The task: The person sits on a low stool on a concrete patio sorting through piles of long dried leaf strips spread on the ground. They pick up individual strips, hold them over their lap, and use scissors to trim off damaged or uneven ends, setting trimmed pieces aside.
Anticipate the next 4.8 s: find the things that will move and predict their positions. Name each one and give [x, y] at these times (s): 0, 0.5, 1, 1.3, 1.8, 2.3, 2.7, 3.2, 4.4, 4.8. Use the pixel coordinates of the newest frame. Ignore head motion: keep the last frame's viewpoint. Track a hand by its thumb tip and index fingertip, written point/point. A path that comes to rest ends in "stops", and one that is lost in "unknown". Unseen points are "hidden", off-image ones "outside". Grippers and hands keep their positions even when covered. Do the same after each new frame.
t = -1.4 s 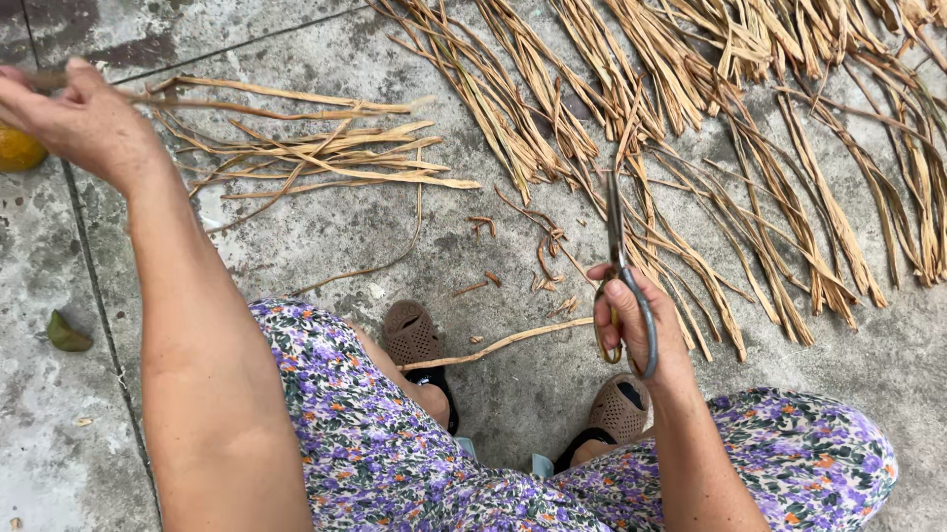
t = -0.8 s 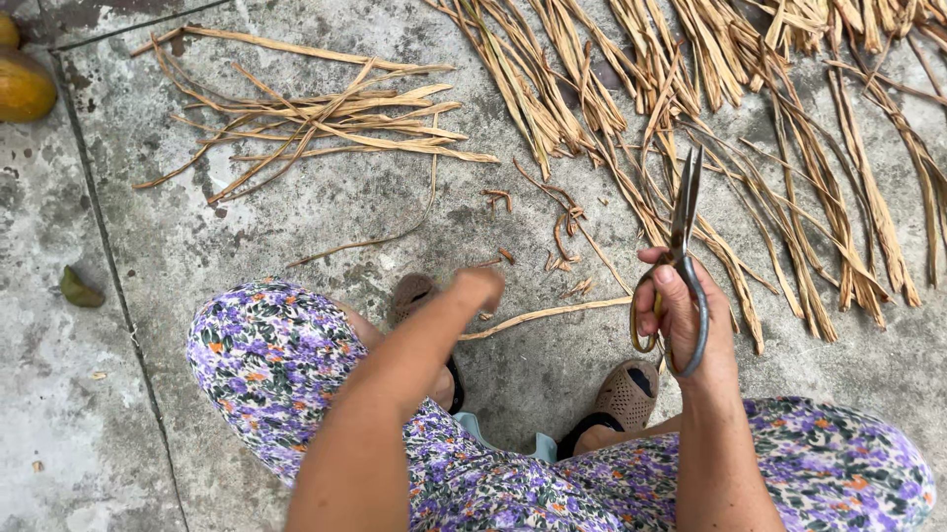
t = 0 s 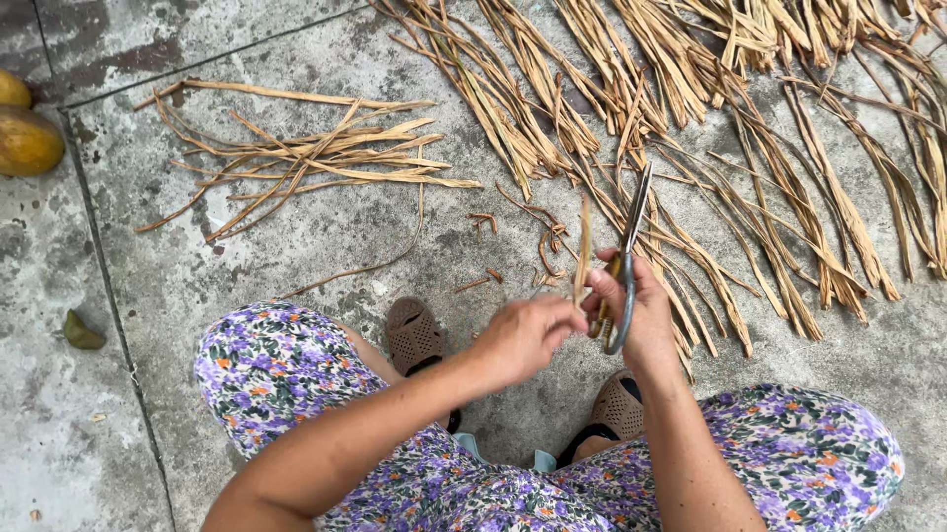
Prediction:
metal scissors: [623, 263] [608, 295] [557, 334] [618, 293] [607, 280] [607, 279] [628, 288] [635, 283] [595, 300] [587, 289]
dried leaf strip with a thin bent tail: [582, 273] [567, 235] [511, 267] [540, 280] [567, 300] [572, 303] [584, 329] [591, 340] [563, 336] [563, 302]
left hand: [567, 332]/[576, 328] [528, 226]/[542, 204] [490, 168]/[503, 150] [530, 220]/[546, 193] [556, 239]/[562, 218] [569, 261]/[565, 253] [586, 270]/[573, 251] [577, 270]/[584, 255] [559, 260]/[558, 249] [538, 237]/[535, 227]
right hand: [595, 272]/[601, 255] [568, 317]/[577, 284] [536, 352]/[537, 308] [574, 320]/[607, 259] [560, 324]/[613, 254] [559, 322]/[620, 253] [572, 318]/[606, 260] [580, 310]/[602, 267] [555, 329]/[586, 277] [550, 319]/[562, 279]

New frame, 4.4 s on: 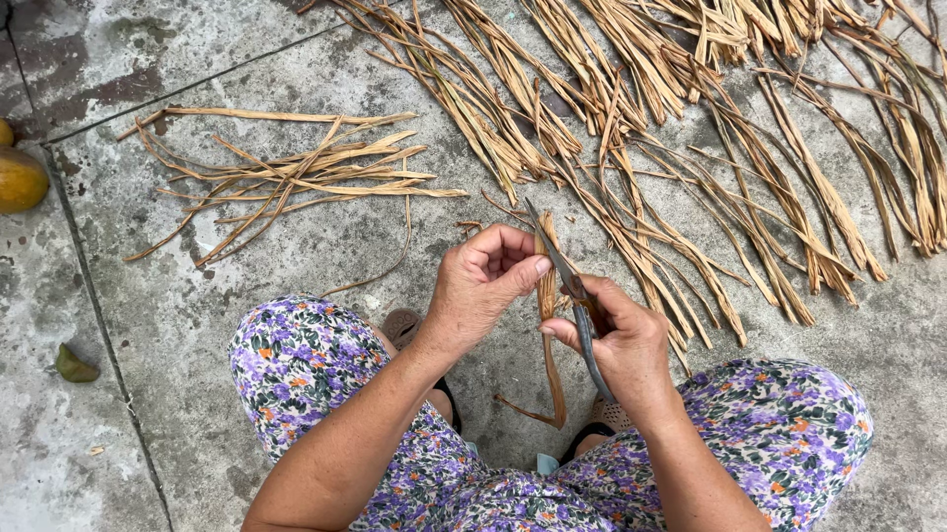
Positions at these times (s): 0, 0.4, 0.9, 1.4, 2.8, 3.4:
metal scissors: [579, 300] [571, 290] [741, 262] [597, 304] [654, 255] [659, 275]
dried leaf strip with a thin bent tail: [547, 337] [548, 305] [647, 290] [493, 293] [337, 228] [359, 176]
left hand: [542, 265]/[541, 254] [521, 245]/[518, 235] [552, 256]/[584, 272] [429, 176]/[440, 165] [298, 150]/[307, 153] [342, 224]/[355, 220]
right hand: [543, 329]/[569, 279] [539, 321]/[548, 282] [687, 286]/[699, 250] [571, 332]/[567, 291] [630, 281]/[631, 251] [632, 297]/[639, 273]

